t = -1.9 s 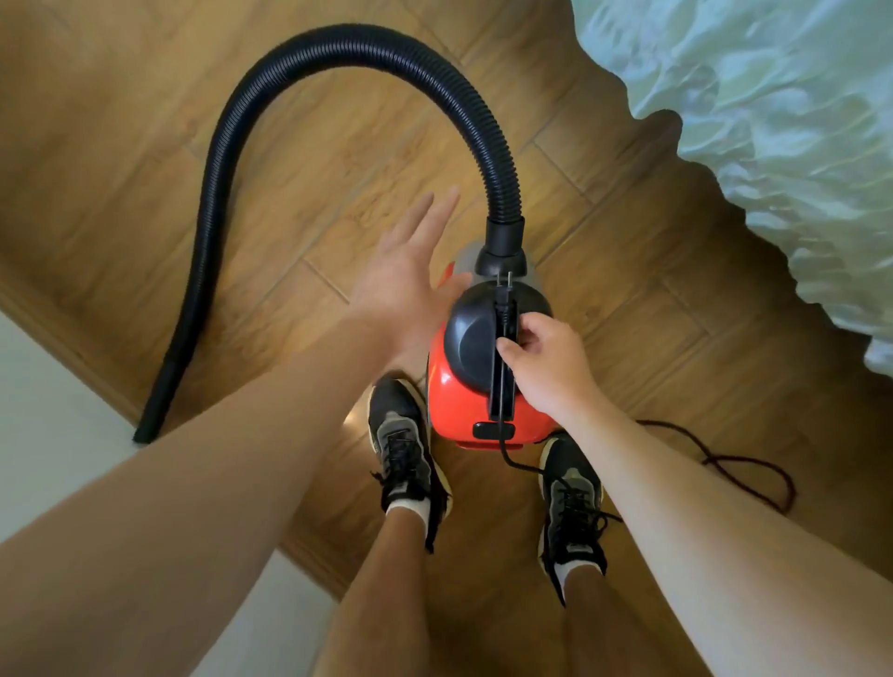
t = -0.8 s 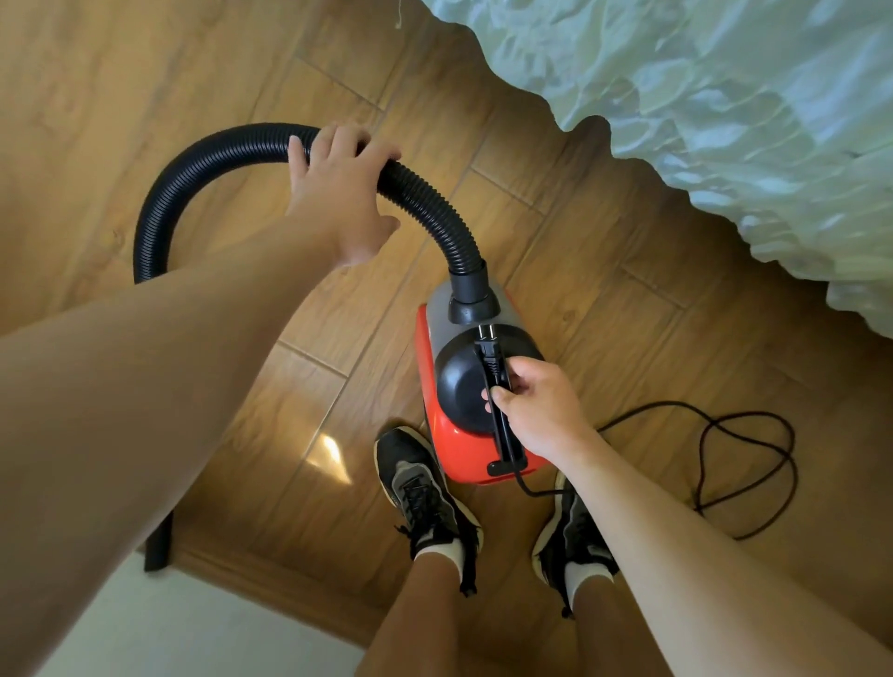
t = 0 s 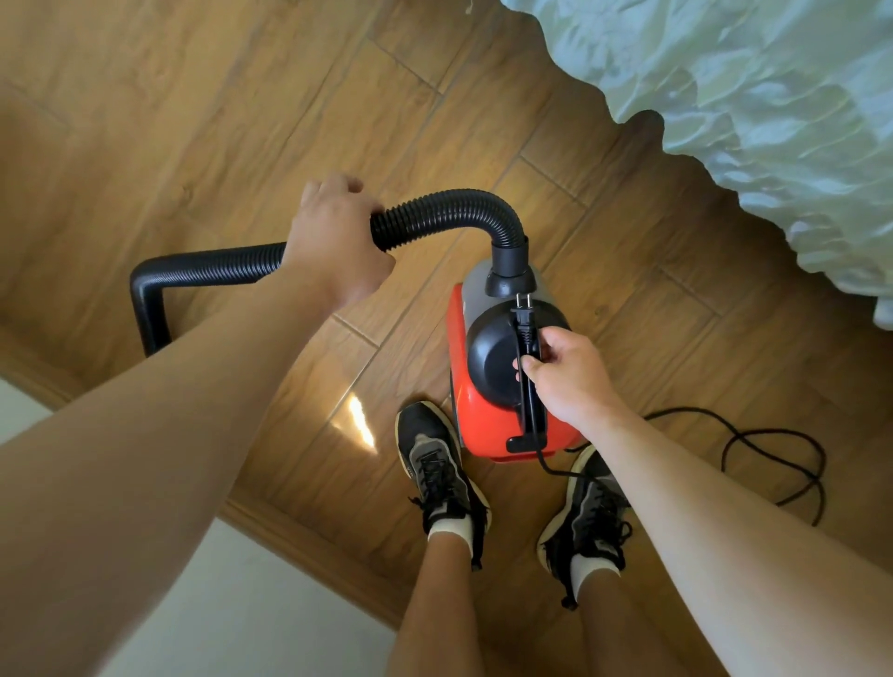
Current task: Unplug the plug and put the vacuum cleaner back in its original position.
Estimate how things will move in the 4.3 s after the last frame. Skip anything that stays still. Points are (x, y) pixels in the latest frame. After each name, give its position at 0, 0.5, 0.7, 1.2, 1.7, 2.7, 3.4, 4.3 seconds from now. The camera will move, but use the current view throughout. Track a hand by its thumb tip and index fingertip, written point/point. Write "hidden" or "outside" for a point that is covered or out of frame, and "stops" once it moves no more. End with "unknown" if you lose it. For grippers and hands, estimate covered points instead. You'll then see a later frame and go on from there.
red and black vacuum cleaner with hose: (512, 363) (507, 371) (508, 372) (507, 373) (509, 376) (515, 388) (511, 397) (513, 415)
left hand: (379, 250)/(378, 211) (354, 310)/(394, 217) (359, 327)/(357, 240) (392, 349)/(398, 317) (413, 393)/(393, 339) (487, 400)/(456, 344) (483, 404)/(448, 344) (408, 393)/(354, 339)
right hand: (526, 357)/(519, 357) (526, 357)/(522, 358) (528, 356)/(518, 354) (526, 356)/(516, 352) (526, 355)/(515, 351) (527, 354)/(515, 354) (527, 358)/(513, 369) (543, 298)/(512, 335)

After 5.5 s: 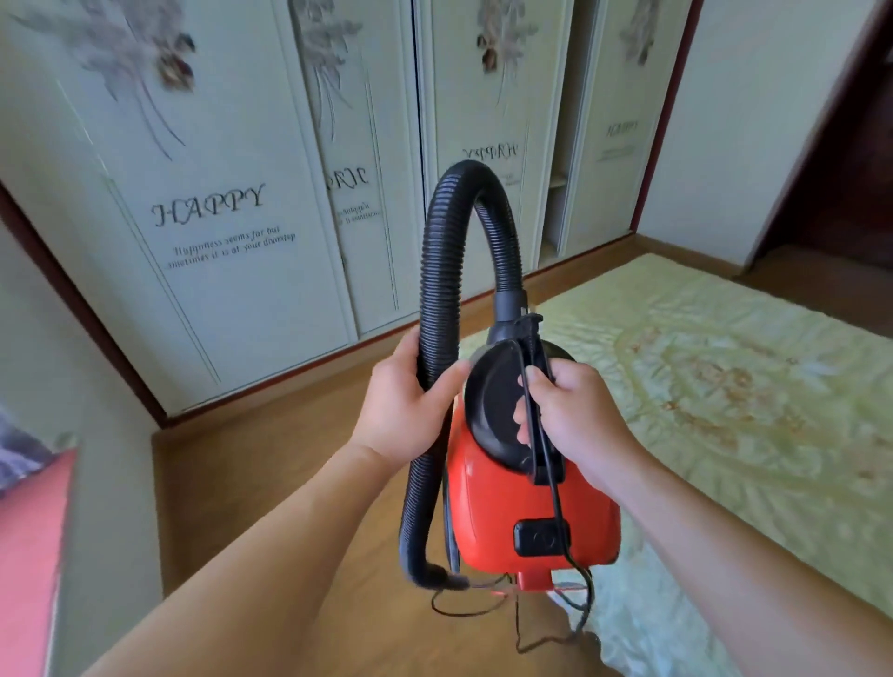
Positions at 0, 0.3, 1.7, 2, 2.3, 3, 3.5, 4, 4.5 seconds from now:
red and black vacuum cleaner with hose: (523, 454) (559, 336) (269, 124) (294, 143) (330, 124) (309, 118) (304, 109) (352, 112) (382, 106)
left hand: (465, 358)/(448, 359) (464, 186)/(440, 198) (180, 3)/(168, 4) (220, 59)/(209, 51) (270, 61)/(261, 57) (271, 76)/(265, 73) (283, 70)/(281, 65) (336, 82)/(333, 75) (374, 78)/(372, 75)
right hand: (535, 367)/(520, 392) (570, 212)/(553, 239) (279, 11)/(258, 32) (293, 56)/(278, 73) (327, 62)/(315, 75) (309, 76)/(301, 85) (313, 74)/(304, 81) (360, 86)/(353, 94) (391, 81)/(386, 93)

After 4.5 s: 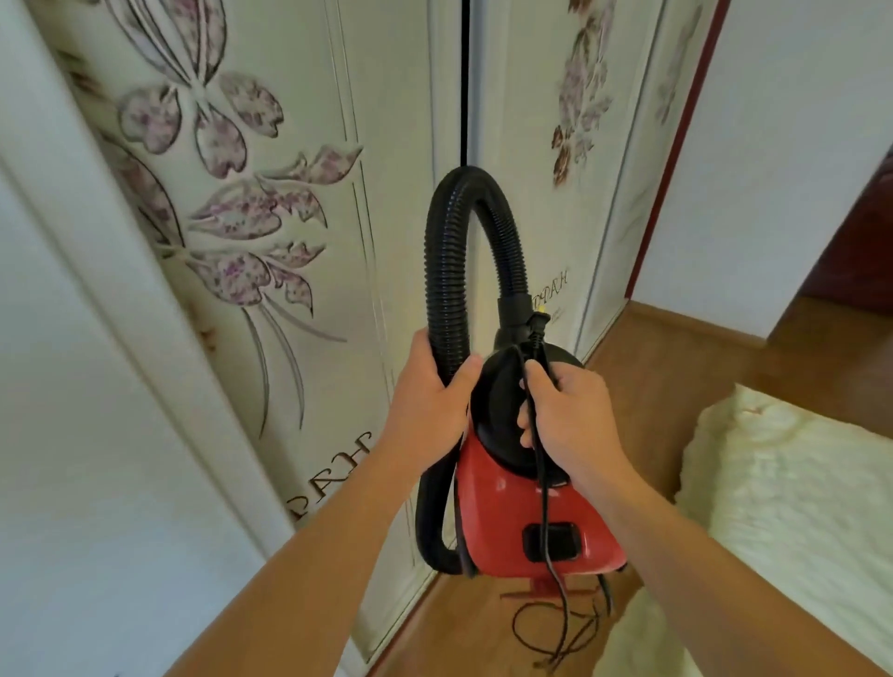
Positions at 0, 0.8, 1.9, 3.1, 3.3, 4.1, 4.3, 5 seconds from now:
red and black vacuum cleaner with hose: (530, 461) (633, 355) (726, 244) (783, 190) (777, 190) (773, 170) (782, 167) (770, 169)
left hand: (475, 353)/(461, 340) (617, 278)/(611, 265) (717, 197)/(717, 190) (768, 158)/(764, 153) (762, 161)/(760, 156) (761, 149)/(759, 147) (766, 149)/(766, 146) (751, 151)/(749, 153)
right hand: (530, 360)/(518, 393) (656, 294)/(641, 315) (742, 210)/(732, 224) (791, 163)/(782, 173) (783, 166)/(776, 175) (781, 151)/(774, 158) (786, 150)/(781, 156) (759, 159)/(761, 163)

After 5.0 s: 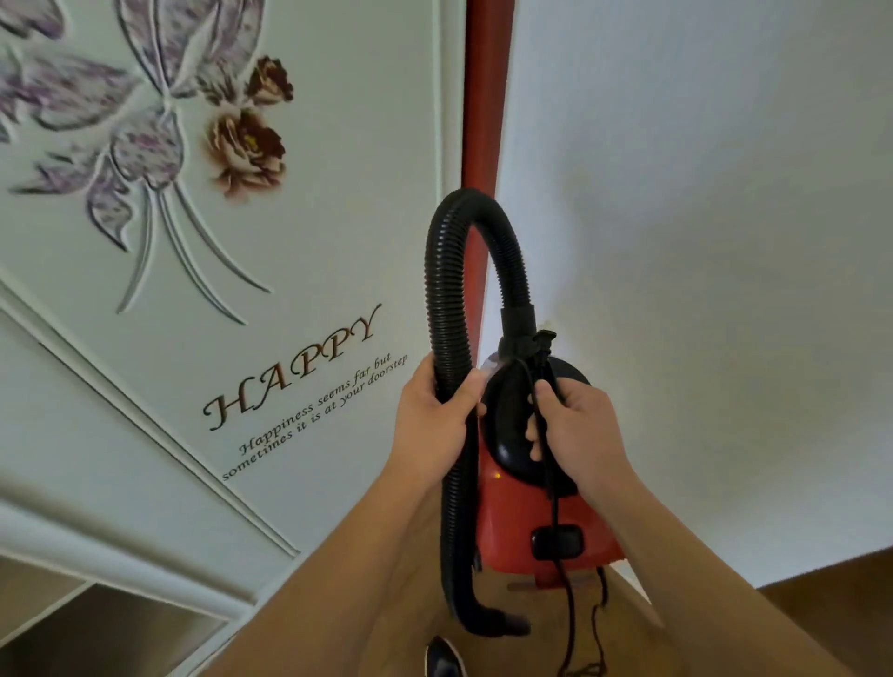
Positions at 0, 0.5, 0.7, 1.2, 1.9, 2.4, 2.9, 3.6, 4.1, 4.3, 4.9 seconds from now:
red and black vacuum cleaner with hose: (539, 468) (498, 406) (486, 396) (469, 391) (462, 406) (446, 448) (433, 483) (422, 506) stops
left hand: (479, 369)/(473, 374) (442, 350)/(438, 349) (427, 351)/(426, 352) (414, 377)/(417, 378) (414, 427)/(415, 426) (414, 482)/(413, 480) (406, 517)/(403, 516) (398, 538)/(400, 537) stops
right hand: (542, 383)/(530, 412) (486, 347)/(482, 370) (467, 342)/(469, 367) (443, 358)/(451, 376) (431, 402)/(447, 407) (422, 456)/(437, 457) (417, 492)/(428, 492) (406, 513)/(415, 514) stops

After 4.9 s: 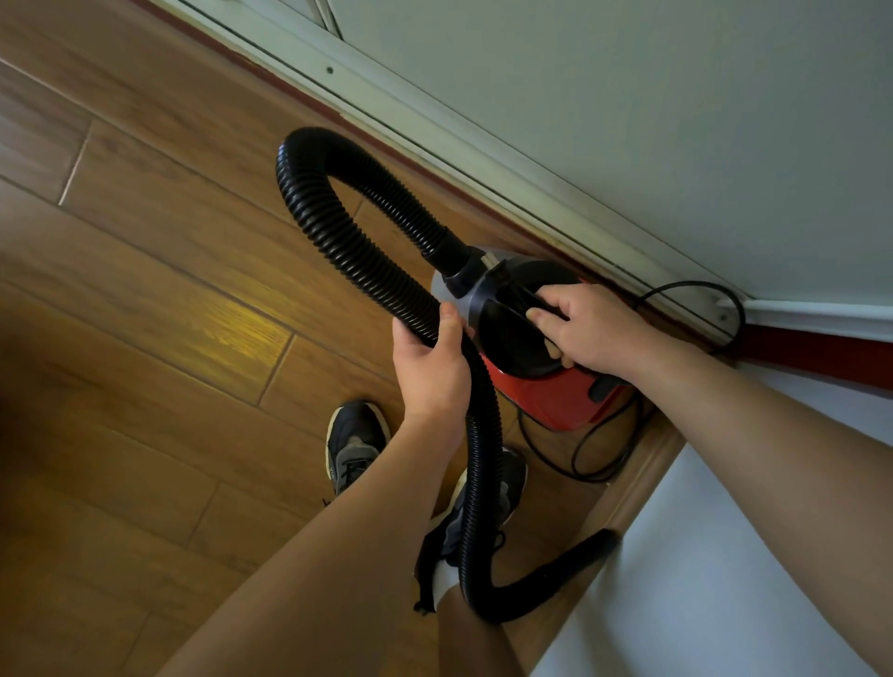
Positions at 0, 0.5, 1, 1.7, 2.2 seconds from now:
red and black vacuum cleaner with hose: (533, 338) (536, 344) (531, 352) (512, 368) (506, 398)
left hand: (447, 306)/(449, 311) (458, 315)/(454, 317) (457, 329)/(451, 334) (429, 373)/(426, 375) (395, 413)/(390, 402)
right hand: (526, 309)/(528, 329) (527, 321)/(529, 339) (534, 323)/(542, 310) (533, 341)/(562, 292) (513, 408)/(545, 351)

